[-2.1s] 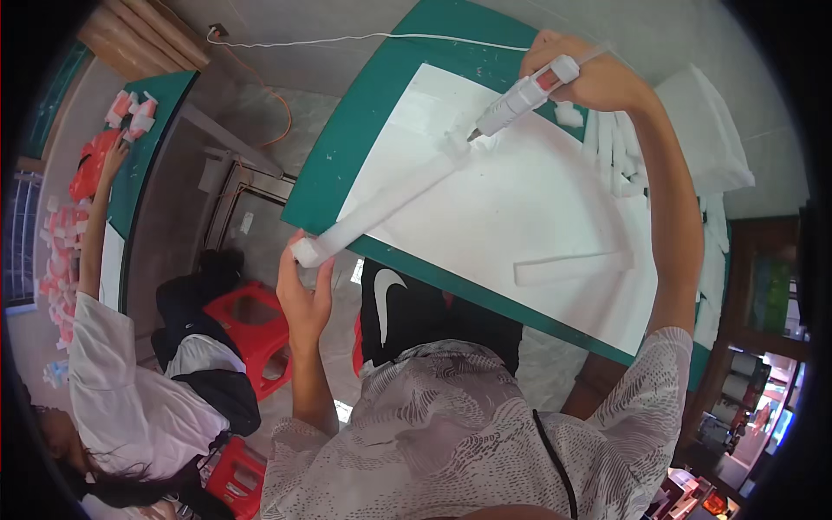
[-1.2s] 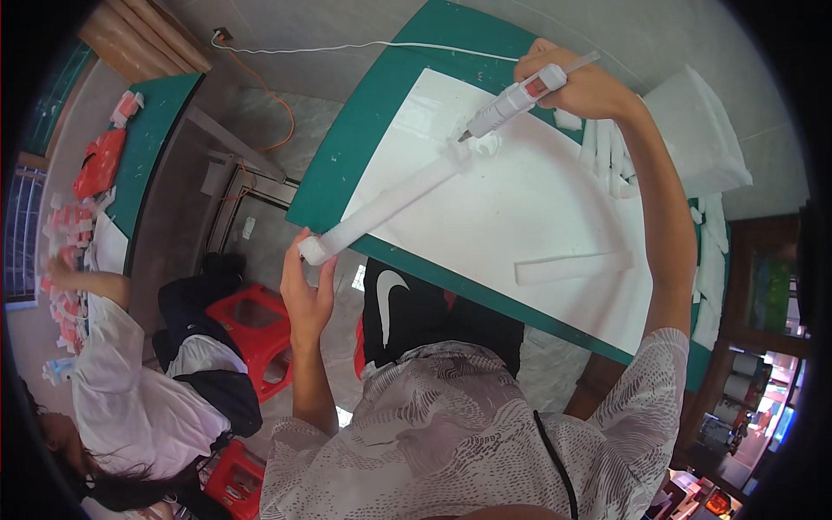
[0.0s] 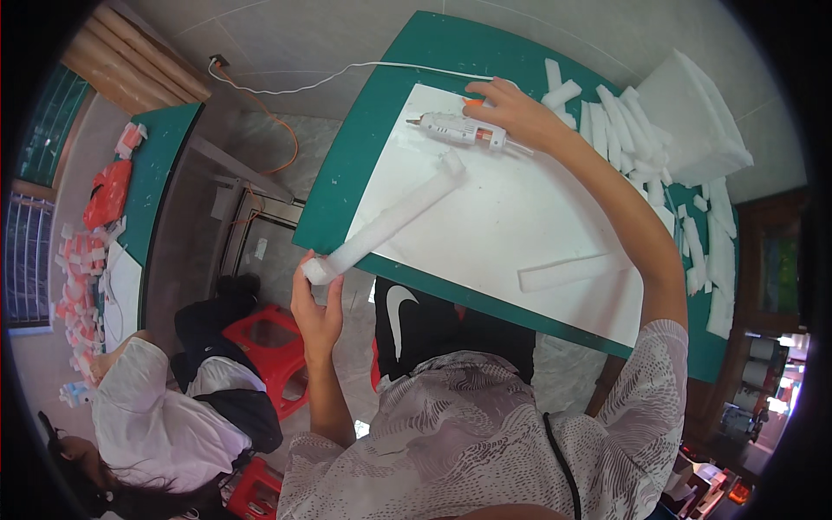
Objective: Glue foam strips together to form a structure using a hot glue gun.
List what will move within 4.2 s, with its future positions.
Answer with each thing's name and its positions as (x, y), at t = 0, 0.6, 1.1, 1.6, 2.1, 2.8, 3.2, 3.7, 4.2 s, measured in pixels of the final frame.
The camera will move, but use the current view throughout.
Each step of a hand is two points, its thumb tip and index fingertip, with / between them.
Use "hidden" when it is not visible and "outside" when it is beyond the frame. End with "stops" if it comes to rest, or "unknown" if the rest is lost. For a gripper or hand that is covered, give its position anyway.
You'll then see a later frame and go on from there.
long foam strip with end blocks: (390, 218) (392, 223) (455, 217) (456, 224) (452, 225) (453, 229) (485, 216) (473, 216) (471, 216)
long white foam strip: (573, 272) (573, 272) (574, 272) (451, 210) (445, 210) (452, 209) (488, 196) (477, 194) (476, 196)
left hand: (337, 277)/(311, 254) (330, 278)/(306, 253) (382, 253)/(365, 225) (404, 247)/(386, 214) (406, 246)/(385, 212) (394, 241)/(388, 211) (386, 238)/(378, 207) (380, 236)/(371, 205) (380, 238)/(369, 206)
right hand: (494, 118)/(473, 114) (529, 133)/(502, 114) (607, 287)/(607, 261) (535, 213)/(510, 190) (521, 204)/(496, 183) (512, 208)/(482, 184) (562, 208)/(559, 140) (541, 202)/(541, 156) (547, 202)/(539, 157)

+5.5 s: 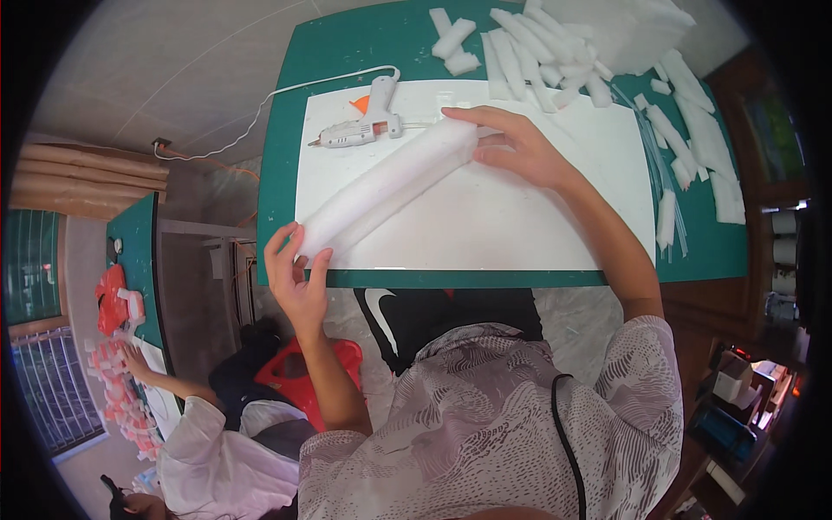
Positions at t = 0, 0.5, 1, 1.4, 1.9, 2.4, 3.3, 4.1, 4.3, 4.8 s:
left hand: (327, 251)/(301, 228) (302, 248)/(286, 213) (317, 232)/(323, 200) (308, 238)/(312, 206) (312, 234)/(316, 201) (312, 234)/(315, 202) (306, 236)/(308, 202) (314, 235)/(314, 203) stops
right hand: (474, 151)/(445, 116) (449, 114)/(435, 119) (460, 116)/(439, 123) (444, 124)/(425, 129) (454, 121)/(431, 127) (454, 122)/(431, 126) (449, 126)/(427, 129) (455, 125)/(434, 131) stops

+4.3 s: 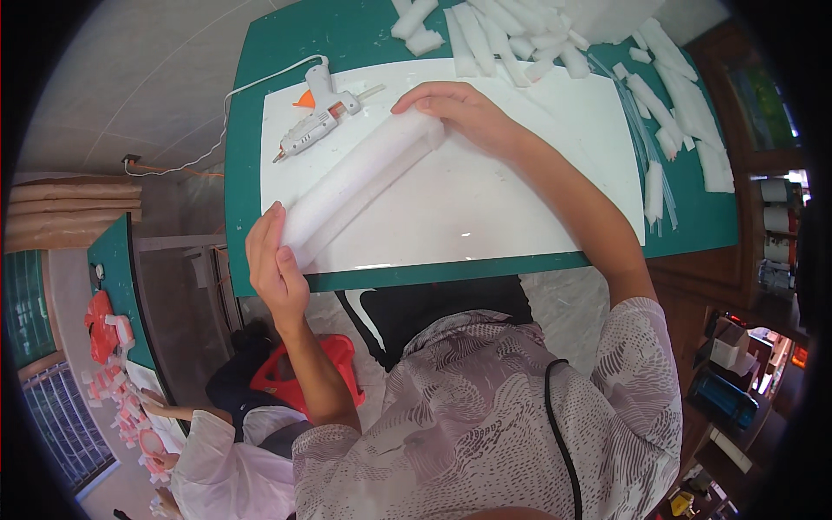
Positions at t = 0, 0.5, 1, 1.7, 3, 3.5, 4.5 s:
long white foam strip: (352, 174) (356, 176) (340, 167) (325, 146) (333, 163) (329, 163) (327, 146)
left hand: (281, 242)/(279, 209) (284, 238)/(284, 204) (306, 255)/(261, 221) (312, 245)/(242, 192) (317, 254)/(257, 196) (305, 257)/(243, 204) (294, 248)/(229, 192)
right hand: (419, 110)/(398, 119) (422, 107)/(400, 115) (421, 92)/(392, 102) (436, 153)/(402, 71) (445, 183)/(392, 100) (432, 122)/(411, 73) (439, 175)/(400, 70)

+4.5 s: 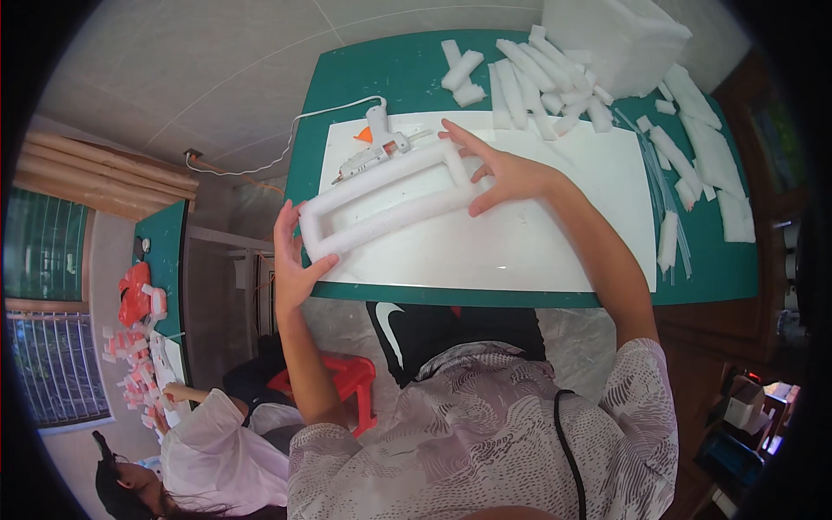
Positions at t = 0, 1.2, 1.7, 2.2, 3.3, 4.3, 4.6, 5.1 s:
long foam strip with end blocks: (397, 218) (393, 221) (367, 84) (389, 73) (375, 77) stops
long white foam strip: (378, 177) (375, 180) (350, 66) (376, 57) stops
medium white foam strip: hidden hidden hidden hidden hidden (491, 62) (428, 63) (403, 111)
medium white foam strip: hidden hidden hidden hidden hidden (511, 81) (455, 80) (433, 122)
narrow white foam strip: hidden hidden hidden hidden hidden hidden (497, 65) (464, 67)
left hand: (338, 260)/(289, 202) (337, 262)/(296, 207) (319, 114)/(285, 87) (348, 91)/(333, 56) (454, 70)/(457, 44) (505, 94)/(499, 50) (435, 97)/(433, 53) (394, 153)/(403, 101)
right hand: (470, 215)/(445, 120) (461, 213)/(440, 134) (461, 172)/(444, 161) (454, 174)/(445, 165) (452, 181)/(449, 180) (447, 181)/(445, 178) (452, 178)/(447, 171) (472, 136)/(479, 78)

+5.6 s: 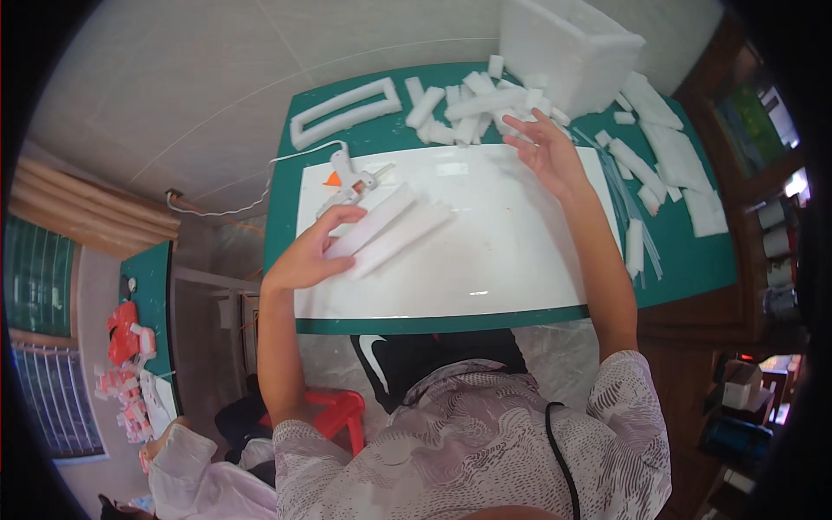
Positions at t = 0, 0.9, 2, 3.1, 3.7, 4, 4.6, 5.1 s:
white hot glue gun: (348, 190) (348, 190) (348, 190) (347, 195) (308, 184) (246, 166) (312, 242) (323, 249)
medium white foam strip: (372, 222) (427, 211) (412, 208) stops
medium white foam strip: (400, 238) (432, 242) (415, 245) stops
small white foam block: (442, 134) (442, 134) (422, 141) (458, 194) (445, 213) (452, 212) (445, 228) (422, 208)
left hand: (349, 261)/(363, 214) (412, 227)/(428, 207) (420, 155)/(421, 130) (341, 177)/(354, 163) (278, 204)/(277, 189) (263, 200)/(255, 186) (315, 275)/(318, 262) (327, 281)/(330, 261)
right hand: (527, 122)/(529, 111) (477, 234)/(460, 206) (471, 241)/(462, 222) (464, 203)/(465, 188) (456, 218)/(452, 204) (461, 220)/(458, 205) (453, 239)/(450, 224) (428, 216)/(427, 198)

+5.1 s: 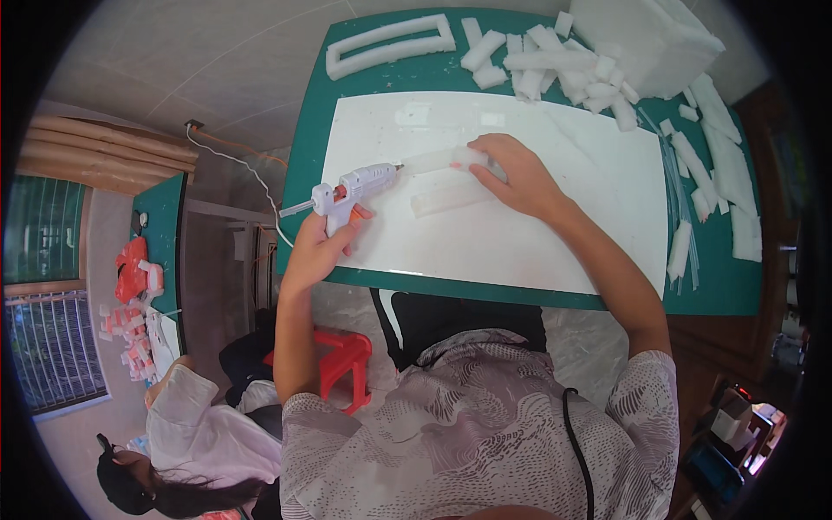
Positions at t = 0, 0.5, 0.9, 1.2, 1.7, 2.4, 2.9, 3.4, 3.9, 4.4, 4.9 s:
white hot glue gun: (355, 190) (356, 183) (354, 183) (354, 183) (356, 194) (345, 165) stops
small white foam block: (471, 159) (469, 161) (468, 162) (467, 162) (467, 161) (469, 161) (469, 159) (440, 182) (395, 183) (380, 151) (390, 161)
left hand: (354, 224)/(359, 202) (360, 217)/(360, 216) (358, 217)/(357, 217) (356, 219)/(355, 219) (355, 231)/(354, 228) (334, 194)/(322, 170) (366, 193)/(363, 163) (443, 200)/(432, 165) (394, 204)/(398, 160) (380, 162)/(381, 128) (387, 173)/(390, 138)

